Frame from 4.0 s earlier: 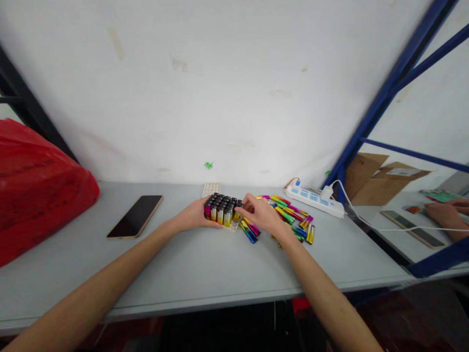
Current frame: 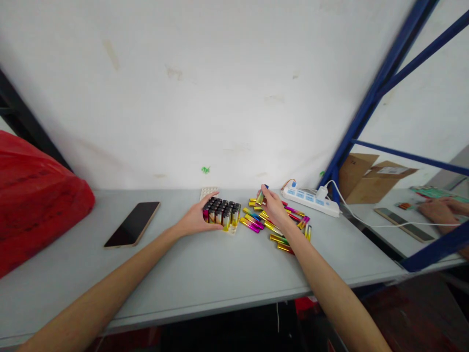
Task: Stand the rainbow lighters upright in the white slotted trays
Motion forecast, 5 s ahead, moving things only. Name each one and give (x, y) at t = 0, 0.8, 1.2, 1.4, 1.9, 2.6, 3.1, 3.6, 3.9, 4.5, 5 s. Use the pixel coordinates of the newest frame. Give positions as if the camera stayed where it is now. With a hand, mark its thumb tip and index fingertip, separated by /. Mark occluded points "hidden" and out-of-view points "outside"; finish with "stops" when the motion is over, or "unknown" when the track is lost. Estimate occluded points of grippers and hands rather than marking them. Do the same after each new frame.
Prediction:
blue and gold lighter: (262, 194) (255, 204) (253, 202) (249, 213) (242, 213) (236, 218) stops
magenta and gold lighter: hidden hidden hidden hidden hidden hidden hidden (250, 206) (259, 200) (255, 205) (249, 209)
right hand: (261, 186)/(259, 196) (245, 196)/(253, 211) (246, 198)/(247, 208) (241, 205)/(242, 211) (238, 215)/(237, 212) (233, 220)/(239, 221) (248, 217)/(253, 218) (249, 210)/(250, 214) (252, 198)/(256, 203) (252, 192)/(253, 211) (249, 194)/(244, 211)

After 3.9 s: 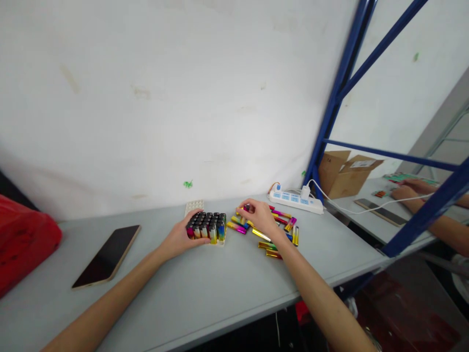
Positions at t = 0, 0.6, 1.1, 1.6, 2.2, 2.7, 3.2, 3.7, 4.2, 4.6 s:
white slotted tray full of lighters: (207, 232) (208, 232) (209, 232) (209, 233) (209, 231) (208, 231) (209, 231) (208, 232) (211, 222) (227, 212)
magenta and gold lighter: (244, 209) (240, 215) (234, 220) (224, 236) (222, 236) (221, 234) (221, 234) (221, 234) (224, 222) (239, 212)
left hand: (210, 239)/(204, 211) (210, 240)/(204, 211) (210, 239)/(203, 211) (211, 241)/(205, 212) (210, 240)/(204, 211) (210, 239)/(204, 211) (210, 239)/(203, 211) (210, 239)/(204, 213) (215, 228)/(206, 207) (231, 221)/(220, 202)
right hand: (237, 208)/(242, 212) (236, 203)/(240, 221) (233, 205)/(230, 223) (218, 231)/(228, 234) (215, 236)/(226, 233) (229, 221)/(239, 228) (245, 209)/(241, 207) (240, 211)/(239, 209) (236, 230)/(233, 220) (241, 230)/(242, 223)

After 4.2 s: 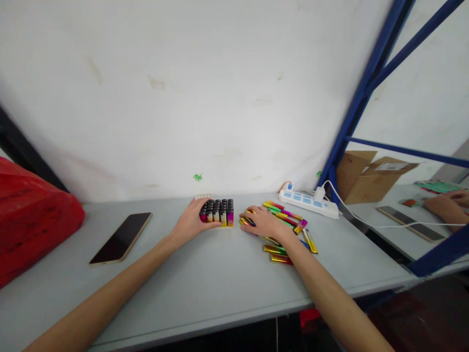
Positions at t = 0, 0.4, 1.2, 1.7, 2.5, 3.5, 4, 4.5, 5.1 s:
white slotted tray full of lighters: (218, 216) (234, 208) (238, 206) stops
white slotted tray: (203, 197) (203, 197) (203, 197) (204, 225) (231, 237) (232, 234) (230, 235) (228, 237) (226, 237)
magenta and gold lighter: (230, 218) (246, 209) (250, 205) (252, 205) (252, 205) hidden hidden hidden hidden
red and gold lighter: hidden hidden hidden (269, 206) (274, 201) (240, 213) (235, 219) (222, 222) (216, 223)
left hand: (221, 223)/(213, 200) (237, 217)/(228, 197) (236, 210)/(221, 182) (204, 244)/(197, 246) (219, 255)/(225, 225) (220, 250)/(216, 230) stops
right hand: (242, 227)/(239, 217) (246, 227)/(248, 220) (257, 207)/(256, 209) (274, 206)/(271, 201) (275, 201)/(274, 200) (238, 199)/(240, 218) (232, 203)/(235, 224) (220, 216)/(220, 219) (214, 224)/(216, 221)

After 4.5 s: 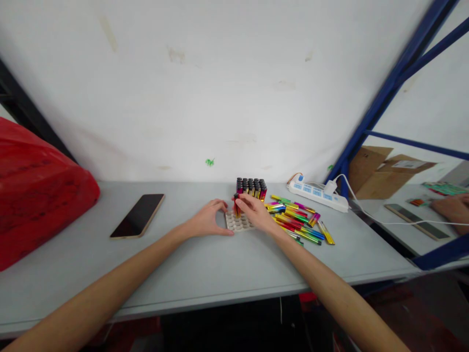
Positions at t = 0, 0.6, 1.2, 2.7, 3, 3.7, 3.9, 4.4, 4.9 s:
blue and gold lighter: hidden hidden (279, 205) (260, 195) (257, 195) (250, 207) (247, 202) (239, 207) (230, 207)
right hand: (236, 200)/(233, 204) (227, 208)/(228, 206) (277, 210)/(275, 206) (253, 193)/(257, 197) (252, 192)/(257, 203) (246, 193)/(251, 212) (247, 190)/(240, 209) (235, 203)/(238, 206) (232, 209)/(234, 209)

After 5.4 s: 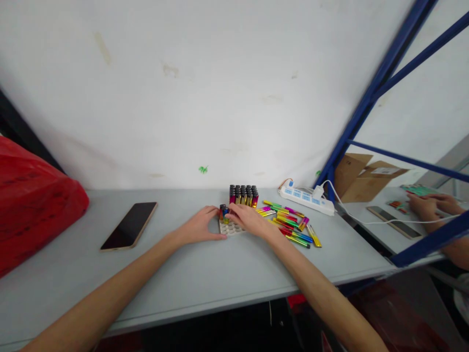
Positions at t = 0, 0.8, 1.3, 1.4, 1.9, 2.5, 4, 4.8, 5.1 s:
green and gold lighter: hidden (273, 205) (273, 205) (273, 205) (275, 205) (275, 189) (251, 203) (244, 205) (235, 219)
right hand: (225, 216)/(226, 215) (225, 215)/(229, 215) (278, 198)/(274, 195) (277, 206)/(274, 201) (275, 208)/(273, 205) (273, 192)/(272, 189) (246, 203)/(247, 207) (244, 197)/(236, 210) (226, 213)/(232, 218)

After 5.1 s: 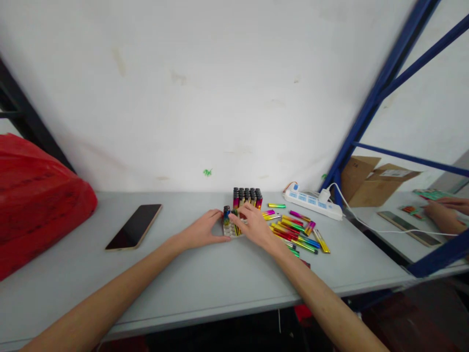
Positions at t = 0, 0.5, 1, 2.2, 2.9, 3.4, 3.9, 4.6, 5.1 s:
green and gold lighter: (238, 221) (229, 220) (227, 220) (227, 220) (227, 220) (227, 220) hidden hidden hidden
green and gold lighter: (276, 206) (276, 206) (275, 202) (273, 201) (254, 212) (241, 220) (230, 224) stops
pink and gold lighter: hidden hidden hidden (273, 213) (273, 213) (273, 213) (273, 213) (269, 210) (268, 195)
right hand: (229, 215)/(235, 221) (223, 218)/(232, 219) (269, 198)/(266, 197) (269, 190)/(268, 200) unknown

